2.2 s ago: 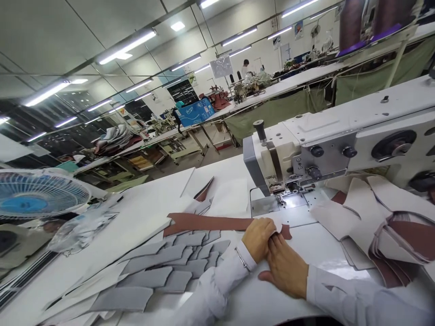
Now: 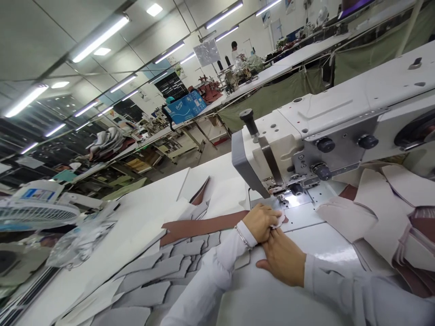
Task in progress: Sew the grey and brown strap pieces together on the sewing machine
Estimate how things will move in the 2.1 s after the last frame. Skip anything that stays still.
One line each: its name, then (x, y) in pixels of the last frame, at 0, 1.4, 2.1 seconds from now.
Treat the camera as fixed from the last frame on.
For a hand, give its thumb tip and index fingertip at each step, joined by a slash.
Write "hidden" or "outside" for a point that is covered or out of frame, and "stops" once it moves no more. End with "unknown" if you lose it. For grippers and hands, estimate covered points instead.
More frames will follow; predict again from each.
small grey and brown piece: (277, 220) (281, 207) (281, 206)
left hand: (271, 226)/(274, 230) (274, 215)/(279, 218) (273, 214)/(279, 217)
right hand: (257, 264)/(263, 238) (260, 247)/(268, 227) (259, 246)/(269, 228)

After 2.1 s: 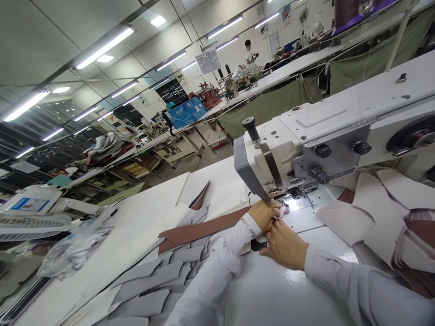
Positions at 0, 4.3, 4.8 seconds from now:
long brown strap with grey backing: (217, 224) (217, 211) (214, 212)

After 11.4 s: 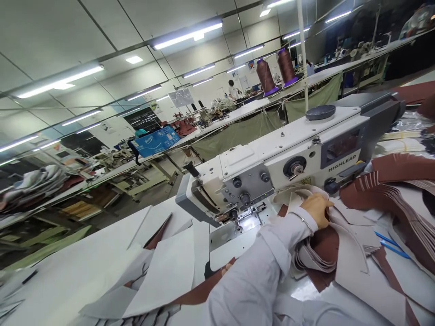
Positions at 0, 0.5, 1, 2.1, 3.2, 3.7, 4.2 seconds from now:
curved brown and grey strip: (333, 213) (321, 197) (156, 298) (144, 270) (168, 266) (169, 265) (170, 258)
left hand: (324, 218)/(334, 211) (316, 203)/(330, 170) (157, 298)/(181, 263) (138, 281)/(146, 258) (228, 254)/(237, 250) (229, 255)/(237, 251) (233, 243)/(241, 240)

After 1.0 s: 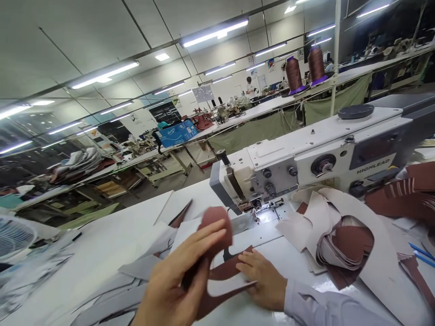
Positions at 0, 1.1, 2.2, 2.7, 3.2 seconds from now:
curved brown and grey strip: (207, 254) (177, 240) (193, 242) (194, 241) (194, 235)
left hand: (206, 255)/(227, 230) (173, 248)/(179, 230) (246, 240)/(253, 239) (247, 242)/(254, 239) (250, 232)/(257, 230)

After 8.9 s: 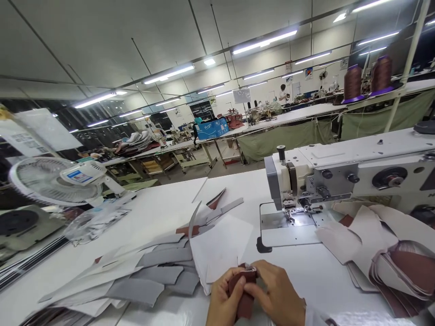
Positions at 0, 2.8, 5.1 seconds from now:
left hand: (245, 277)/(247, 277) (152, 258)/(153, 249) (359, 230)/(362, 224)
right hand: (247, 284)/(249, 284) (262, 295)/(254, 277) unknown

